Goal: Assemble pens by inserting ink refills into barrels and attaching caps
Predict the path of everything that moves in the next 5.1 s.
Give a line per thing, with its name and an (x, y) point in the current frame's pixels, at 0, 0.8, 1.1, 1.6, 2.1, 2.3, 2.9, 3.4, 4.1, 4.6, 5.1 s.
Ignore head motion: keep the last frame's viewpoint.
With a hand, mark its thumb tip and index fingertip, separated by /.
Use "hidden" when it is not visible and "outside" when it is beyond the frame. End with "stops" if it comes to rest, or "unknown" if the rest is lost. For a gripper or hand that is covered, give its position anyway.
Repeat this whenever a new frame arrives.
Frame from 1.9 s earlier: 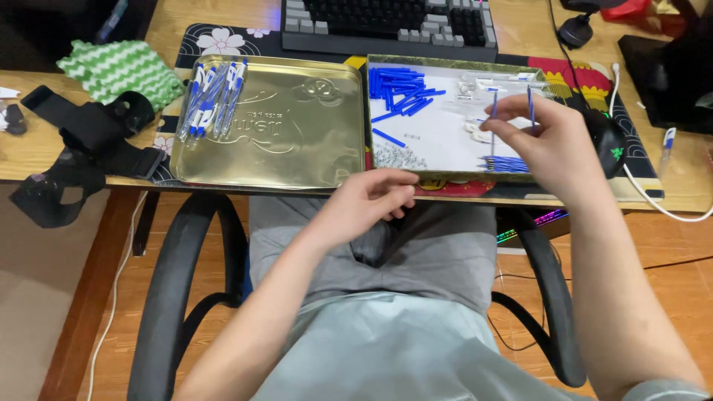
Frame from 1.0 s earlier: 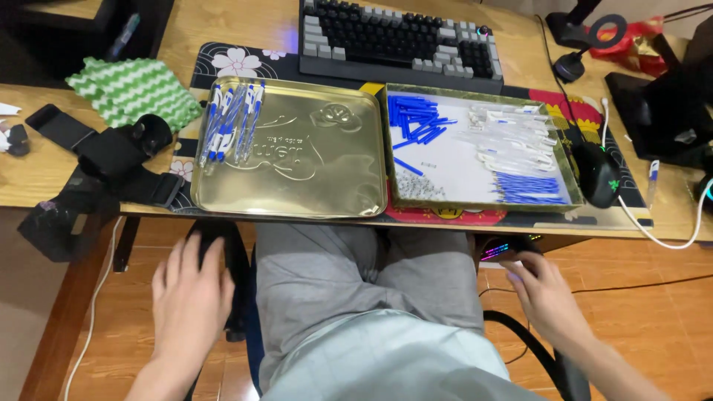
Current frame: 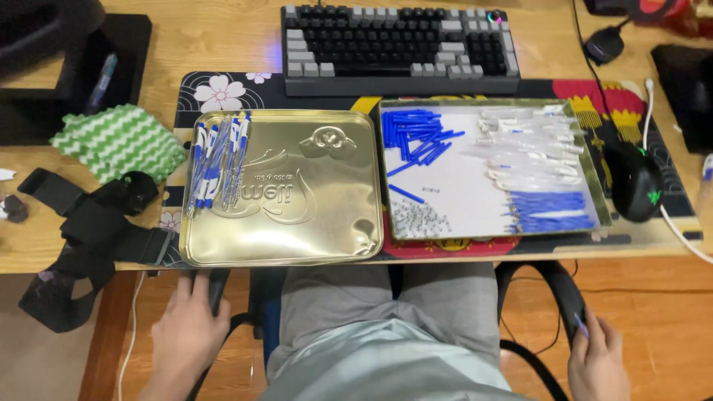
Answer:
thin blue ink refill: (580, 323) (567, 302) (568, 192) (509, 136) (522, 154) (515, 155) (532, 170) (540, 157) (508, 160) (532, 156) (536, 134)
clear pen barrel with white clip: (237, 159) (237, 159) (237, 159) (237, 159) (246, 139) (235, 142) (286, 124) (442, 117) (435, 146) (454, 152) (464, 159)
blue pen plunger: hidden hidden hidden hidden hidden hidden (312, 95) (467, 86) (428, 92) (463, 105) (501, 131)
left hand: (223, 305)/(206, 277) (266, 298)/(265, 273) (352, 178)/(358, 158) (320, 162)/(296, 139) (284, 163)/(273, 151) (278, 167)/(273, 161) (305, 142)/(299, 122) (453, 129)/(448, 111) (447, 134)/(446, 118) (478, 149)/(465, 132) (482, 170)/(470, 149)
right hand: (580, 333)/(588, 310) (560, 293)/(539, 285) (557, 185)/(523, 189) (496, 142)/(464, 149) (510, 156)/(480, 162) (505, 158)/(474, 164) (534, 157)/(493, 166) (530, 143)/(494, 150) (491, 149)/(467, 138) (507, 148)/(482, 140) (515, 138)/(493, 132)

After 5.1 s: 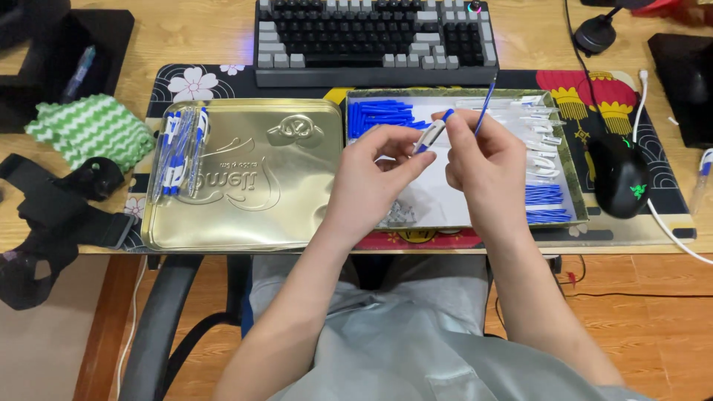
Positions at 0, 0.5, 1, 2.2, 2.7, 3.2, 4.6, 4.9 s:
thin blue ink refill: (481, 117) (545, 97) (577, 78) (456, 155) (451, 168) (435, 176) (452, 156) (444, 148)
clear pen barrel with white clip: (421, 147) (429, 155) (389, 142) (420, 142) (415, 159) (399, 170) (421, 143) (415, 137)
blue pen plunger: (448, 115) (481, 111) (525, 112) hidden hidden hidden hidden hidden
left hand: (430, 155)/(419, 134) (429, 165)/(434, 152) (396, 154)/(396, 135) (418, 135)/(406, 113) (475, 235)/(420, 162) (456, 328)/(450, 308) (405, 121)/(410, 102) (408, 97)/(404, 69)
right hand: (459, 121)/(440, 115) (508, 91)/(492, 96) (530, 88)/(529, 96) (422, 167)/(419, 159) (417, 173)/(413, 167) (404, 185)/(397, 177) (421, 165)/(414, 150) (418, 153)/(409, 146)

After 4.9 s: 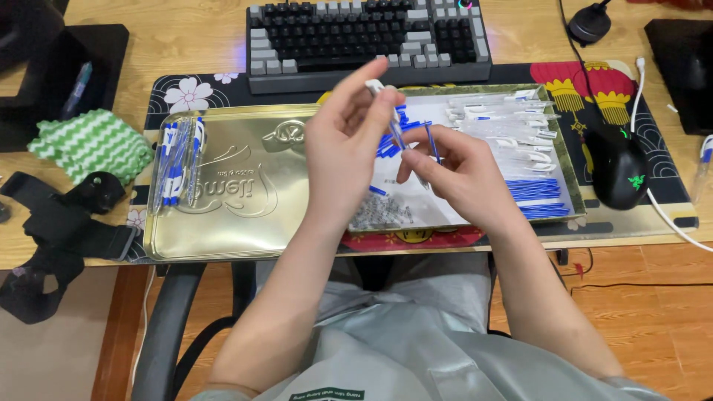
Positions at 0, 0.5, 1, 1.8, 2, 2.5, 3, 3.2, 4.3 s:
thin blue ink refill: (432, 145) (485, 102) (511, 92) (547, 79) (531, 66) (550, 64) (417, 171) (403, 185) (539, 187)
clear pen barrel with white clip: (399, 136) (459, 82) hidden hidden hidden hidden hidden hidden hidden
thin blue ink refill: hidden (430, 127) (457, 120) (461, 116) (462, 117) (439, 122) (372, 121) (376, 121) (519, 207)
small metal spring: hidden hidden (486, 85) (488, 85) (490, 87) (482, 89) (399, 195) (389, 204) hidden
left hand: (392, 96)/(388, 68) (416, 145)/(424, 134) (422, 169)/(434, 167) (426, 162)/(433, 161) (426, 161)/(432, 160) (396, 157)/(403, 154) (332, 136)/(335, 129) (335, 137)/(338, 130) (402, 165)/(411, 153)
right hand: (406, 151)/(398, 144) (446, 105)/(438, 96) unknown

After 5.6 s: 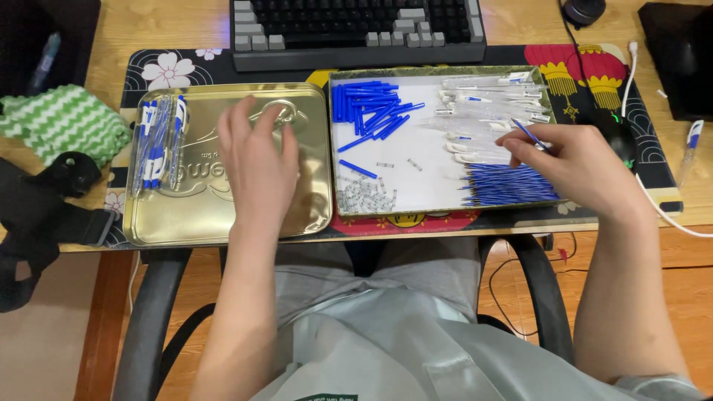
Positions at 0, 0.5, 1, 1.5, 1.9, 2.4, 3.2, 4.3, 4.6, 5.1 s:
thin blue ink refill: (535, 139) (447, 112) (441, 113) (470, 103) (462, 117) (437, 137) (458, 143) (484, 114) (520, 97) (620, 29)
clear pen barrel with white clip: (176, 138) (176, 138) (181, 120) (206, 111) (349, 115) (364, 115) (381, 132) (400, 139) (401, 145) (353, 135)
blue pen plunger: hidden hidden (182, 94) (222, 60) (369, 71) (372, 72) (362, 72) (426, 103) (442, 113) (531, 28)
left hand: (288, 128)/(282, 109) (255, 146)/(222, 126) (209, 146)/(194, 126) (214, 133)/(208, 104) (356, 118)/(354, 107) (372, 114)/(369, 102) (386, 113)/(378, 102) (416, 148)/(405, 132) (415, 150)/(407, 137) (375, 137)/(380, 130)
right hand: (507, 141)/(513, 168) (436, 123)/(427, 127) (430, 126)/(427, 143) (451, 102)/(432, 124) (432, 109)/(411, 113) (411, 125)/(389, 118) (422, 122)/(401, 108) (433, 117)/(425, 106) (452, 101)/(446, 94) (570, 2)/(557, 14)

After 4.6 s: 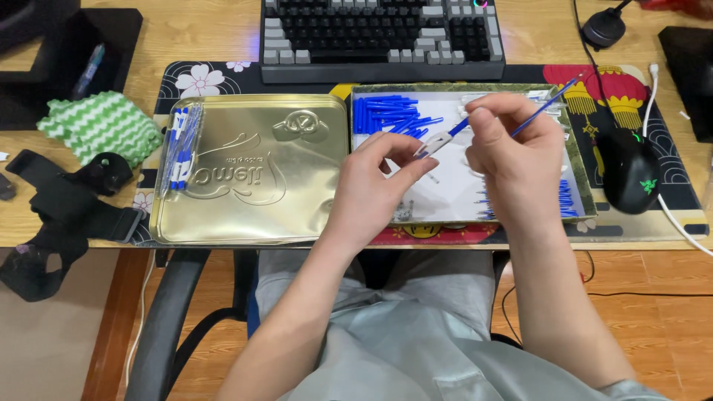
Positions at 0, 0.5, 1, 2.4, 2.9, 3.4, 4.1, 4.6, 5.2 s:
thin blue ink refill: (537, 113) (636, 50) (457, 94) (565, 74) (639, 71) (524, 100) (551, 89) (424, 173) (509, 126)
clear pen barrel with white clip: (424, 151) (396, 135) (393, 132) (486, 88) (567, 83) (513, 98) hidden hidden hidden
blue pen plunger: (460, 127) (549, 48) (419, 115) hidden hidden hidden hidden hidden hidden
thin blue ink refill: hidden hidden hidden (451, 125) (446, 109) (434, 105) (446, 122) (411, 103) (490, 113)
small metal spring: hidden hidden hidden hidden (477, 81) (465, 73) (485, 101) (397, 185) hidden
left hand: (433, 162)/(425, 149) (394, 148)/(399, 141) (393, 144)/(398, 140) (421, 161)/(427, 158) (406, 151)/(410, 151) (398, 148)/(402, 147) (398, 155)/(402, 155) (377, 145)/(381, 143) (400, 151)/(405, 153)
right hand: (470, 115)/(464, 109) (587, 25)/(574, 36) (430, 116)/(425, 112) (501, 69)/(496, 72) (583, 65)/(586, 59) (514, 106)/(507, 92) (487, 87)/(487, 76) (409, 181)/(399, 170) (495, 127)/(488, 116)

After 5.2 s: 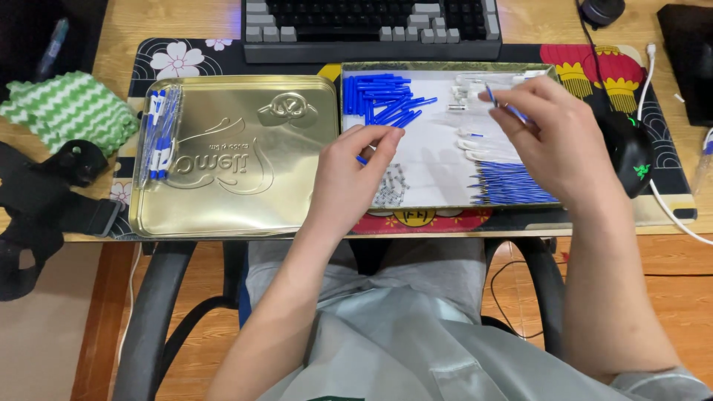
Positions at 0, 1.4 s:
left hand: (396, 136)/(401, 139) (380, 135)/(390, 134)
right hand: (496, 111)/(488, 98) (478, 112)/(455, 123)

